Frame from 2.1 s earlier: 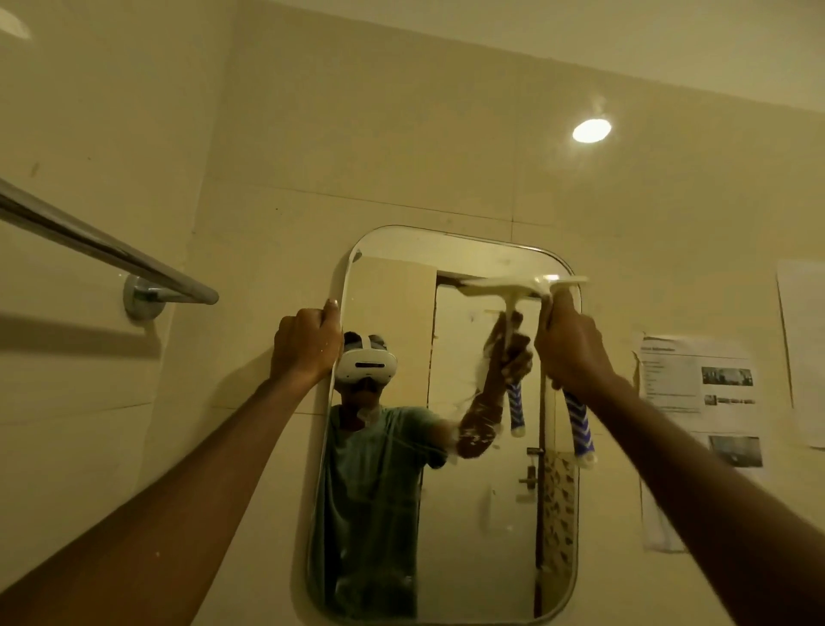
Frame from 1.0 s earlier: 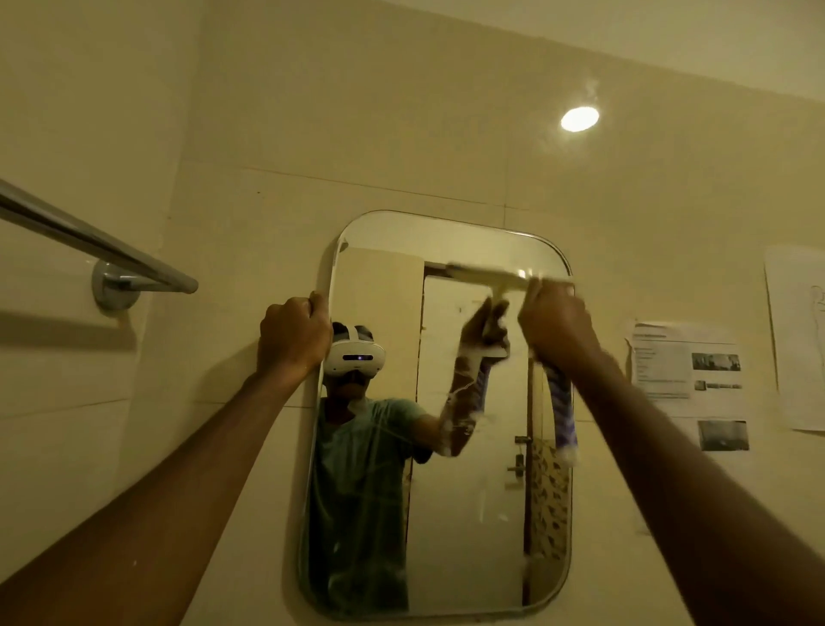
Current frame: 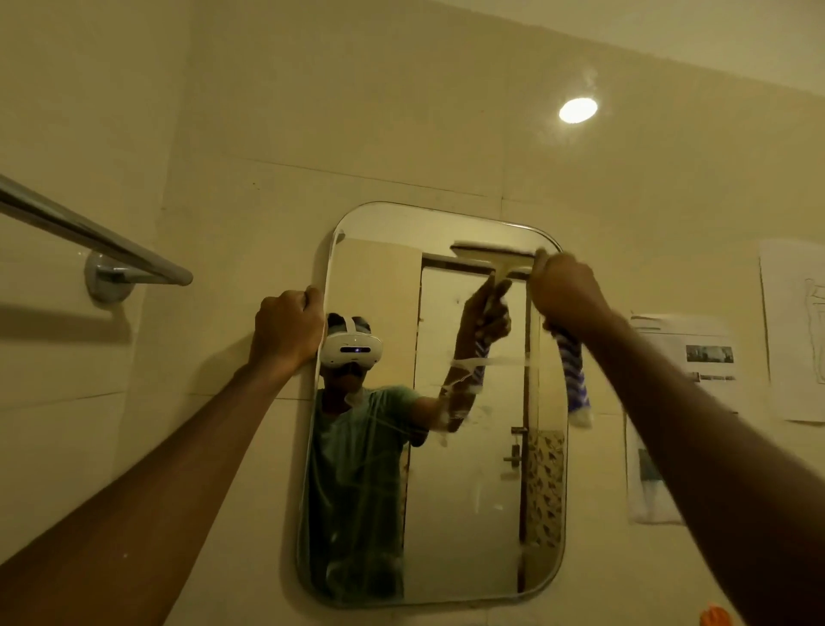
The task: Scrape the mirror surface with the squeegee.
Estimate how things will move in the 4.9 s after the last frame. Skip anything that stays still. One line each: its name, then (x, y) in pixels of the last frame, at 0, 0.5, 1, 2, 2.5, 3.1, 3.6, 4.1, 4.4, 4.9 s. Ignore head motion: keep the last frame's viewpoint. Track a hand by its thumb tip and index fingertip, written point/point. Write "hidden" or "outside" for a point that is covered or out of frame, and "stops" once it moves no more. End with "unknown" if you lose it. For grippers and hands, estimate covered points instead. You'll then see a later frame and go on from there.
white squeegee with blue striped handle: (558, 316) (510, 297) (452, 282) (531, 358) (561, 395) (536, 410) (478, 419) (435, 455) (389, 562) (405, 572)
left hand: (309, 282)/(313, 325) (309, 284)/(314, 322) (299, 279)/(317, 315) (305, 300)/(312, 334) (300, 337)/(308, 371) (299, 340)/(313, 371) (296, 341)/(312, 375) (297, 341)/(315, 371) (295, 341)/(312, 371) (298, 357)/(311, 391)
right hand: (534, 252)/(532, 283) (489, 245)/(489, 263) (422, 227)/(426, 245) (509, 281)/(503, 322) (541, 320)/(531, 351) (520, 335)/(507, 371) (462, 336)/(452, 367) (418, 364)/(404, 407) (366, 523)/(365, 537) (375, 537)/(374, 554)

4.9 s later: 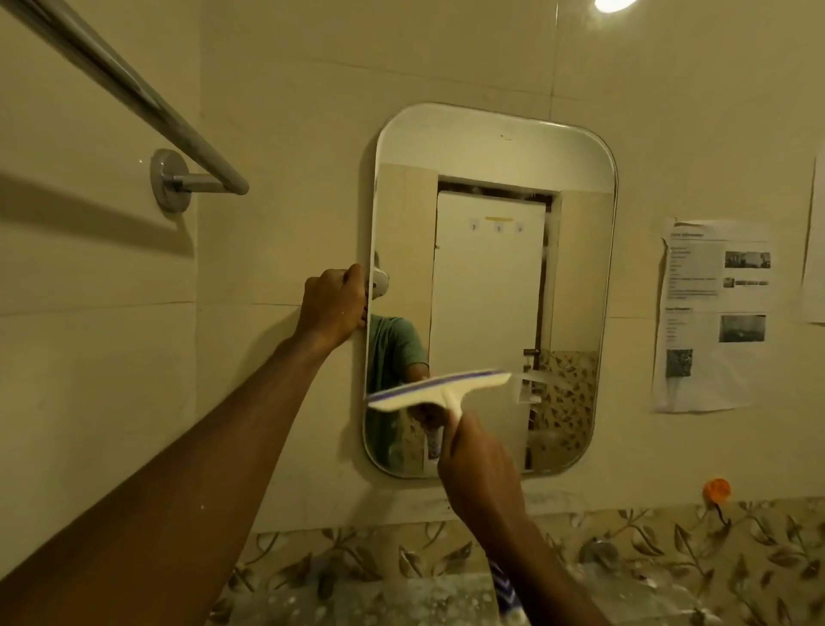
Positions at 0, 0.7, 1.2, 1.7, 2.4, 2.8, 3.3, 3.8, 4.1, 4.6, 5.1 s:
white squeegee with blue striped handle: (465, 447) (582, 434) (572, 475) (525, 492) (523, 356) (509, 206) (503, 271) (478, 342) (487, 198) (498, 252) (553, 315)
left hand: (355, 266)/(369, 298) (359, 295)/(367, 329) (364, 353)/(368, 395) (360, 356)/(365, 395) (356, 279)/(360, 313) (361, 176)/(379, 198) (349, 168)/(377, 199) (342, 161)/(376, 197) (337, 166)/(374, 199) (337, 168)/(374, 201) (346, 168)/(376, 203)
right hand: (438, 420)/(436, 434) (572, 382)/(556, 410) (565, 425)/(547, 452) (522, 446)/(504, 475) (517, 299)/(499, 333) (499, 122)/(487, 168) (492, 199)/(478, 241) (459, 295)/(457, 316) (475, 108)/(462, 162) (483, 176)/(472, 215) (535, 258)/(524, 297)

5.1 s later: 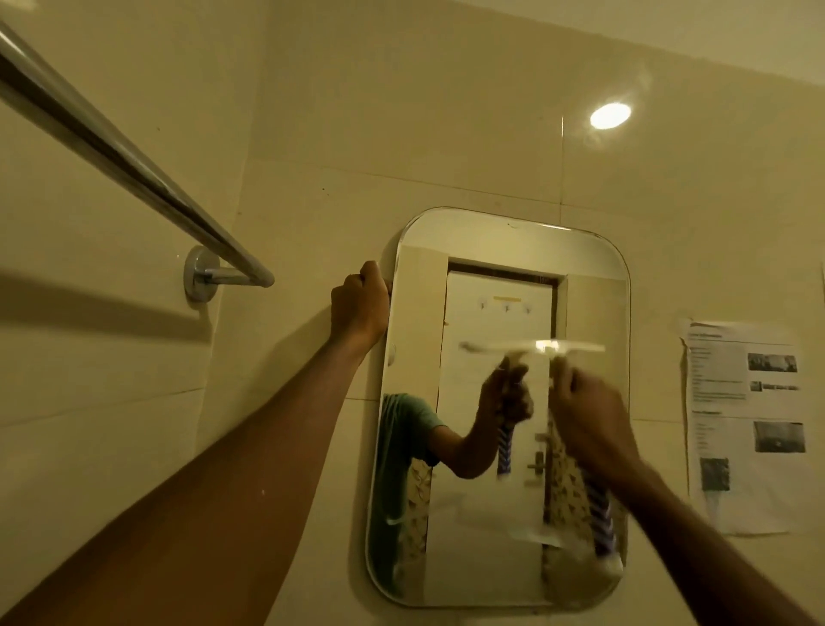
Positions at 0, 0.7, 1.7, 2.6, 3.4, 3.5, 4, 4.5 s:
white squeegee with blue striped handle: (576, 419) (616, 327) (566, 504) (495, 451) (589, 511) (594, 538) (609, 501) (568, 547)
left hand: (368, 265)/(394, 296) (376, 267)/(392, 310) (373, 313)/(383, 346) (369, 328)/(380, 356) (370, 347)/(382, 380) (371, 347)/(381, 379) (373, 347)/(381, 378) (370, 369)/(378, 408)
right hand: (555, 358)/(543, 397) (607, 254)/(590, 294) (553, 435)/(537, 473) (479, 392)/(472, 417) (585, 455)/(563, 485) (581, 471)/(562, 504) (599, 442)/(580, 470) (570, 486)/(546, 511)

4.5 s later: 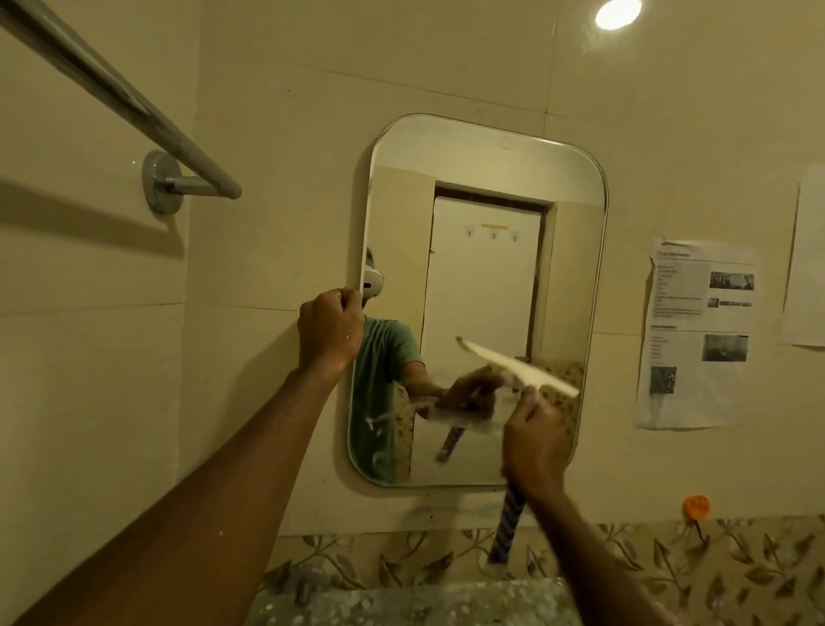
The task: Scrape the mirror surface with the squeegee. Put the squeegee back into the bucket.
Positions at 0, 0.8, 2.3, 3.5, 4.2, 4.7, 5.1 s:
white squeegee with blue striped handle: (523, 436) (445, 522) (441, 488) (655, 566) outside outside outside
left hand: (346, 285)/(354, 321) (344, 307)/(354, 339) (330, 367)/(353, 381) (411, 416)/(371, 395) outside/(644, 607) outside outside
right hand: (530, 388)/(507, 409) (440, 485)/(424, 510) (404, 472)/(411, 481) (621, 528)/(623, 551) outside outside outside

